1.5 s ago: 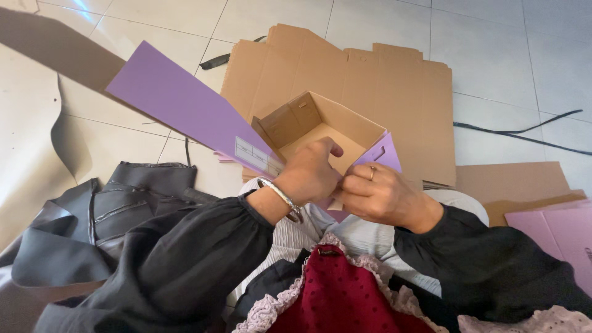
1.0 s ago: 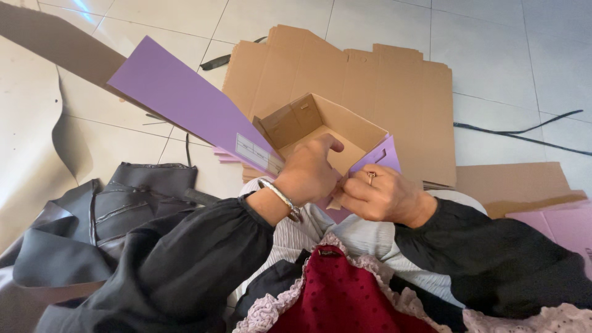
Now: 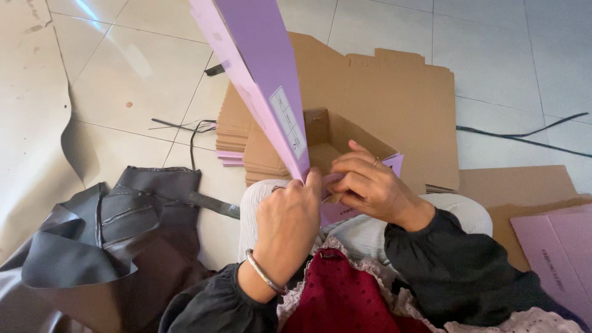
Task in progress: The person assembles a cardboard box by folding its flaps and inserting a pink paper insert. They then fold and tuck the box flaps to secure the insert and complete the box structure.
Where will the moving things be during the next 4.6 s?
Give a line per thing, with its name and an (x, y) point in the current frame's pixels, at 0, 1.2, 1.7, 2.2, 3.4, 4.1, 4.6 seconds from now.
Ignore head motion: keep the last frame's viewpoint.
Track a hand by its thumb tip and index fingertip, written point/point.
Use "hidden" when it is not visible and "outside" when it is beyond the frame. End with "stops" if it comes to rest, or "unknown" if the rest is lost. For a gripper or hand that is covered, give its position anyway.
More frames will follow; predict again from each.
lilac cardboard shoe box with hinged lid: (294, 134) (301, 131) (303, 130) (308, 128) (315, 126) stops
left hand: (310, 193)/(310, 184) (317, 172)/(315, 179) (323, 174)/(317, 184) (325, 173)/(323, 180) (325, 175)/(323, 180) stops

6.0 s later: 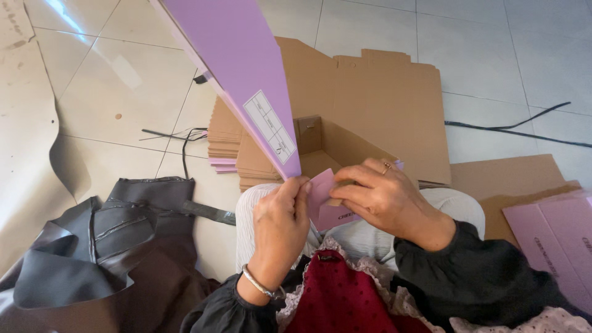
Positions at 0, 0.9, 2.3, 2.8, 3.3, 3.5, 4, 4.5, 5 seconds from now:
lilac cardboard shoe box with hinged lid: (285, 137) (287, 144) (307, 143) (304, 146) (307, 156) (308, 157) (308, 164) (301, 162) (301, 160)
left hand: (306, 184)/(305, 185) (307, 195)/(306, 195) (313, 215)/(314, 210) (310, 220)/(313, 200) (317, 231)/(319, 208) (318, 237)/(320, 225) (313, 243)/(319, 234) (311, 242)/(317, 234) (315, 236)/(315, 229)
right hand: (341, 204)/(336, 195) (338, 203)/(338, 200) (343, 218)/(342, 215) (340, 215)/(332, 217) (337, 214)/(331, 222) (333, 221)/(325, 224) (326, 231)/(326, 237) (324, 230)/(325, 237) (323, 227)/(327, 232)

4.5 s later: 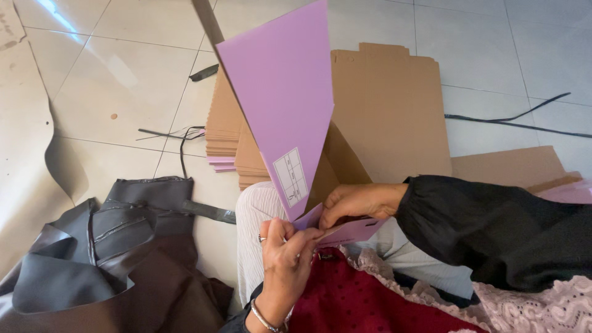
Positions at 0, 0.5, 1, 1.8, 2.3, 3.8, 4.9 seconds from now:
lilac cardboard shoe box with hinged lid: (301, 159) (300, 157) (272, 154) (266, 154) (267, 143) (279, 140) (320, 115)
left hand: (312, 240)/(319, 231) (316, 233)/(316, 227) (305, 226)/(300, 226) (302, 220)/(293, 223) (308, 212)/(298, 209) (290, 201)/(292, 192) (327, 180)/(325, 180)
right hand: (325, 227)/(326, 234) (324, 224)/(328, 229) (315, 207)/(313, 218) (315, 223)/(313, 212) (319, 210)/(313, 197) (368, 210)/(364, 195) (355, 180)/(356, 173)

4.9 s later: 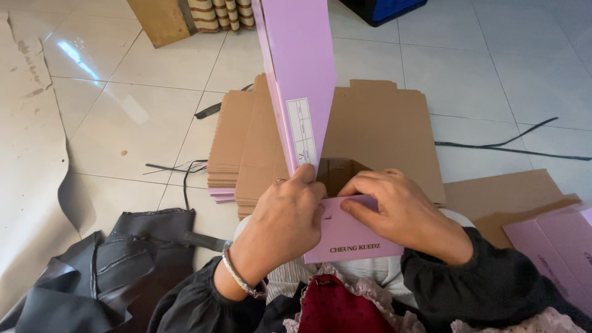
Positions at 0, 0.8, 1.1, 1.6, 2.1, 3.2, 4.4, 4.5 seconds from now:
lilac cardboard shoe box with hinged lid: (310, 148) (322, 158) (321, 160) (318, 162) (308, 160) (317, 185) (328, 129) (324, 136)
left hand: (318, 208)/(316, 208) (299, 212)/(313, 192) (316, 232)/(314, 220) (321, 228)/(313, 224) (315, 224)/(306, 221) (317, 236)/(316, 245) (298, 184)/(299, 179) (297, 180)/(300, 176)
right hand: (346, 208)/(347, 201) (339, 222)/(348, 218) (339, 225)/(348, 219) (340, 231)/(342, 215) (338, 234)/(345, 206) (342, 266)/(343, 243) (381, 135)/(407, 114) (367, 147)/(399, 126)

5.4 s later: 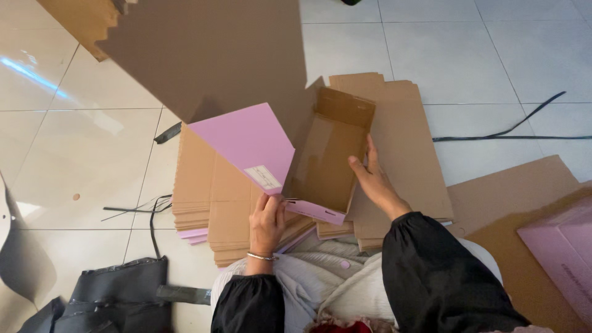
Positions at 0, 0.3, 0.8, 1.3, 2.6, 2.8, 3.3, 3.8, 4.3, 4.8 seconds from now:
lilac cardboard shoe box with hinged lid: (291, 143) (264, 137) (295, 140) (336, 120) (364, 140) (367, 137) (374, 137) (372, 136) (371, 146) (368, 146)
left hand: (283, 202)/(281, 198) (286, 200)/(283, 196) (302, 199)/(301, 188) (341, 210)/(306, 179) (324, 221)/(318, 207) (334, 225)/(325, 207) (335, 227)/(322, 209) (319, 219)/(310, 198) (315, 223)/(313, 221) (328, 227)/(316, 221)
right hand: (351, 157)/(369, 133) (318, 199)/(317, 181) (315, 193)/(315, 189) (340, 186)/(341, 182) (344, 209)/(341, 201) (356, 210)/(351, 204) (362, 209)/(356, 204) (356, 209)/(349, 204) (347, 214)/(337, 211) (348, 213)/(338, 214)

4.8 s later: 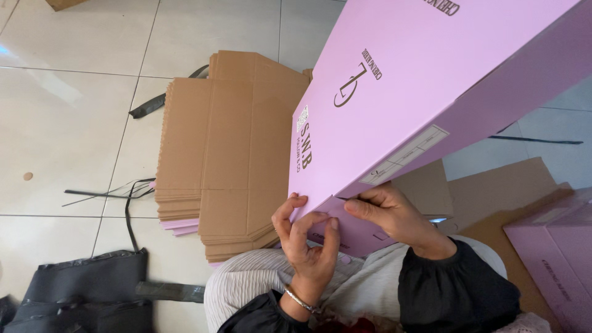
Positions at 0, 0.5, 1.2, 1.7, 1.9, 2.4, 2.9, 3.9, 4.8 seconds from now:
lilac cardboard shoe box with hinged lid: (379, 137) (382, 139) (367, 138) (330, 160) (301, 181) (284, 199) (263, 209) (279, 225) (287, 229)
left hand: (332, 221)/(322, 215) (332, 221)/(322, 217) (331, 223)/(319, 219) (335, 262)/(348, 236) (335, 282)/(334, 238) (328, 272)/(318, 253) (317, 256)/(313, 246) (334, 270)/(331, 270) (356, 279)/(345, 265)
right hand: (351, 207)/(339, 207) (354, 204)/(341, 205) (350, 224)/(343, 205) (349, 251)/(348, 241) (348, 266)/(335, 230) (345, 274)/(339, 242) (340, 268)/(322, 231) (356, 313)/(357, 288) (366, 322)/(369, 307)

